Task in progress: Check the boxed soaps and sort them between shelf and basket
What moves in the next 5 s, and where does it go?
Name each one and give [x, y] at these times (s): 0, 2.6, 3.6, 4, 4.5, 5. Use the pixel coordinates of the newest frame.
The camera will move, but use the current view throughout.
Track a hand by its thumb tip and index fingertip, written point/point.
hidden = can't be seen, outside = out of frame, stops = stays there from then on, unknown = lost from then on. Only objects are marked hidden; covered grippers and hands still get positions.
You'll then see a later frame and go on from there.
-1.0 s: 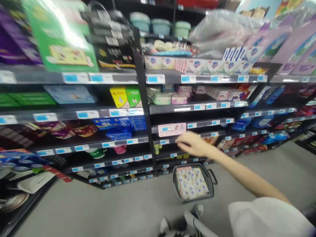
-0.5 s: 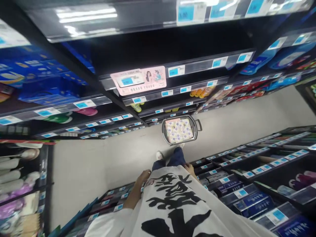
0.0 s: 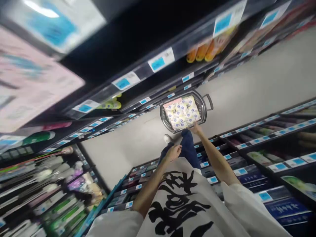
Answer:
white and yellow boxed soap: hidden [113, 195] [103, 217] [99, 214] [115, 197] [127, 190]
left hand: [180, 150]/[183, 149] [110, 212]/[104, 184] [119, 213]/[109, 194] [104, 224]/[99, 198] [128, 196]/[119, 185] [133, 190]/[124, 182]
right hand: [188, 129]/[192, 123] [111, 204]/[122, 175] outside/[103, 218] [112, 231]/[118, 218] [112, 220]/[117, 199] [125, 203]/[130, 187]

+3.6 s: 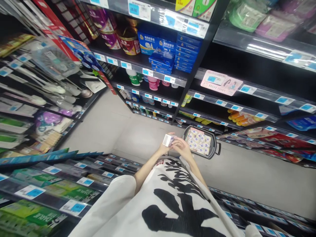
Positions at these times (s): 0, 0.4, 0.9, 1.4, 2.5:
white and yellow boxed soap: [168, 140] [163, 138] [171, 139] [173, 144] [232, 92]
left hand: [177, 146]/[174, 134] [170, 143]/[169, 130] [174, 146]/[171, 137] [170, 149]/[172, 139] [232, 93]/[229, 86]
right hand: [173, 146]/[174, 139] [174, 150]/[172, 149] [175, 145]/[175, 140] [177, 146]/[177, 143] unknown

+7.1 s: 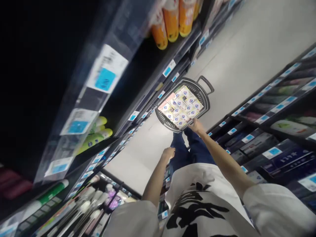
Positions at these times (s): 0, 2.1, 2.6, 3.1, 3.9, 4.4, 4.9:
white and yellow boxed soap: hidden hidden [191, 192] [176, 215] outside outside [198, 216]

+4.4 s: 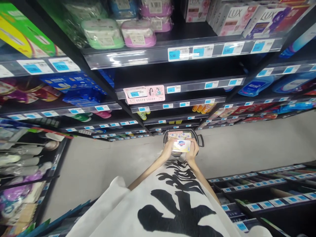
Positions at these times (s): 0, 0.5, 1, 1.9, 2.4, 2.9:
white and yellow boxed soap: [182, 145] [183, 144] [177, 145] [176, 145] [177, 144] [192, 147]
left hand: [174, 138]/[178, 141] [182, 152]/[183, 140] [181, 153]/[176, 139] [179, 151]/[176, 139] [180, 150]/[178, 139] [185, 150]/[186, 137]
right hand: [192, 143]/[185, 142] [194, 142]/[188, 139] [188, 140]/[184, 144] [186, 139]/[183, 144] [184, 138]/[179, 138] [197, 140]/[184, 138]

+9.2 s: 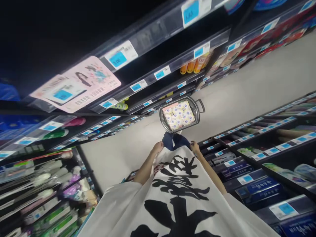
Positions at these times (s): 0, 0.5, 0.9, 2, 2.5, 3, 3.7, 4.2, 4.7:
white and yellow boxed soap: hidden [189, 112] [188, 111] [178, 142] [156, 146] [132, 151] [121, 161] [105, 165] [105, 172]
left hand: [165, 144]/[164, 145] [170, 143]/[172, 143] [175, 140]/[176, 140] [160, 152]/[164, 153] unknown
right hand: [190, 145]/[190, 142] [187, 124]/[191, 120] [186, 111]/[191, 110] [180, 142]/[181, 148] unknown

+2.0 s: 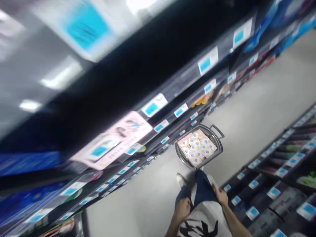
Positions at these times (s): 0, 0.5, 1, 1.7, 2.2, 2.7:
white and yellow boxed soap: [212, 182] [186, 195] [157, 209] [147, 233] outside outside

